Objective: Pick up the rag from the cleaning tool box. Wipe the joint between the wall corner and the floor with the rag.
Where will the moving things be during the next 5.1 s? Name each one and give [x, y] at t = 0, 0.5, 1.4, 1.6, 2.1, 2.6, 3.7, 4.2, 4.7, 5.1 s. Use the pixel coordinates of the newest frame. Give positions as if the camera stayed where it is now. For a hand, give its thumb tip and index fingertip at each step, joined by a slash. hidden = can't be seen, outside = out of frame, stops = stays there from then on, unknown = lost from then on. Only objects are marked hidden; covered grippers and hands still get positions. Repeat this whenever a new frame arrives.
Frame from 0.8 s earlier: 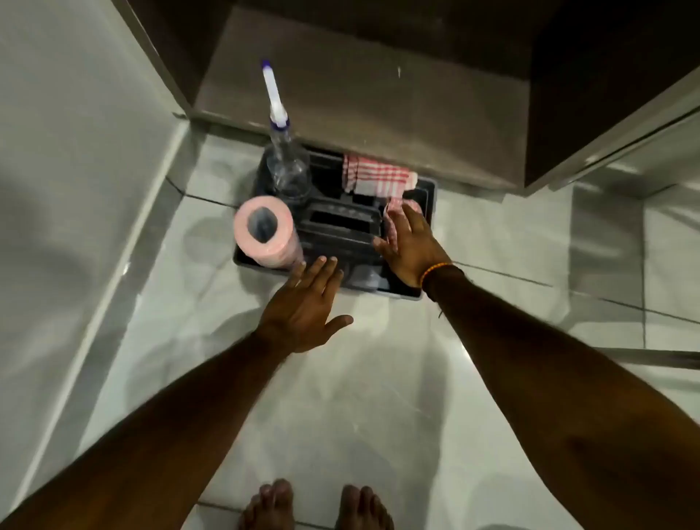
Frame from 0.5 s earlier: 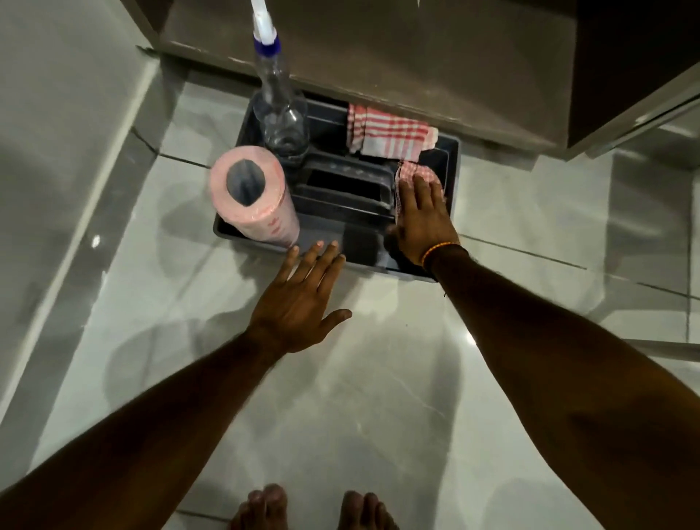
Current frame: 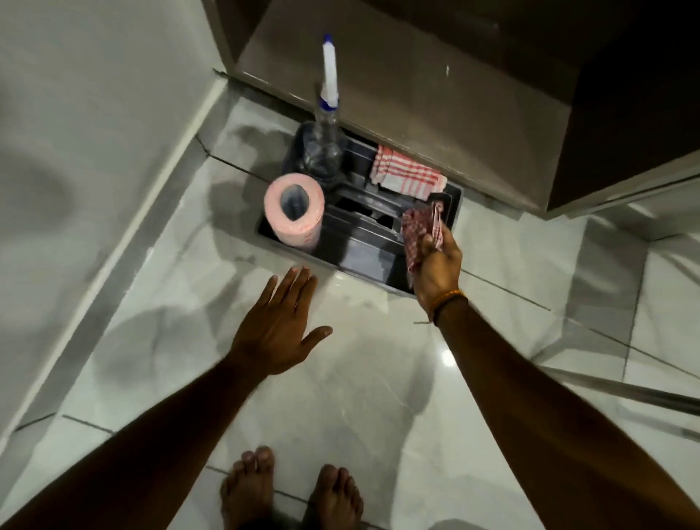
small red-and-white checked rag: [421, 232] [249, 332] [217, 166] [183, 205] [190, 191] [161, 242] [191, 190] [95, 344] [87, 359] [69, 388]
left hand: [329, 321]/[307, 280] [156, 434]/[126, 391] [153, 429]/[123, 402] [154, 426]/[127, 400] [160, 422]/[128, 400] [155, 428]/[129, 403] [155, 436]/[130, 404] [156, 444]/[126, 410] [151, 459]/[124, 419] [149, 458]/[124, 427]
right hand: [417, 243]/[420, 223] [249, 342]/[248, 317] [197, 196]/[207, 171] [183, 248]/[179, 219] [168, 227]/[187, 203] [138, 281]/[154, 250] [171, 217]/[196, 190] [109, 390]/[96, 361] [101, 399]/[90, 365] [80, 444]/[71, 406]

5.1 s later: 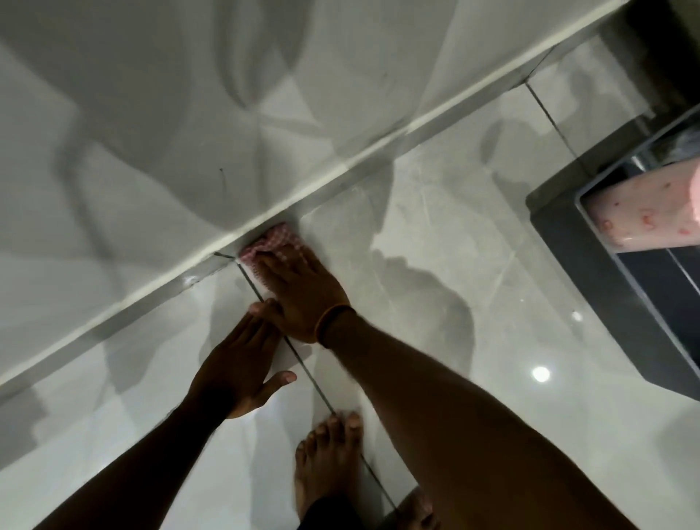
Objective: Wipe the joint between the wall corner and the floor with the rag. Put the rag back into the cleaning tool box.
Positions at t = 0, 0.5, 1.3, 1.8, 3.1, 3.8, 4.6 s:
small red-and-white checked rag: [271, 245] [504, 107] [312, 218] [290, 232] [441, 141] [433, 248] outside
left hand: [295, 368]/[278, 316] [293, 344]/[284, 288] [298, 346]/[281, 296] [284, 352]/[266, 304] [296, 334]/[277, 291] [366, 348]/[331, 281] outside/[688, 326]
right hand: [253, 310]/[254, 263] [436, 130]/[472, 129] [280, 282]/[296, 229] [268, 298]/[280, 241] [384, 176]/[424, 148] [439, 303]/[422, 254] outside

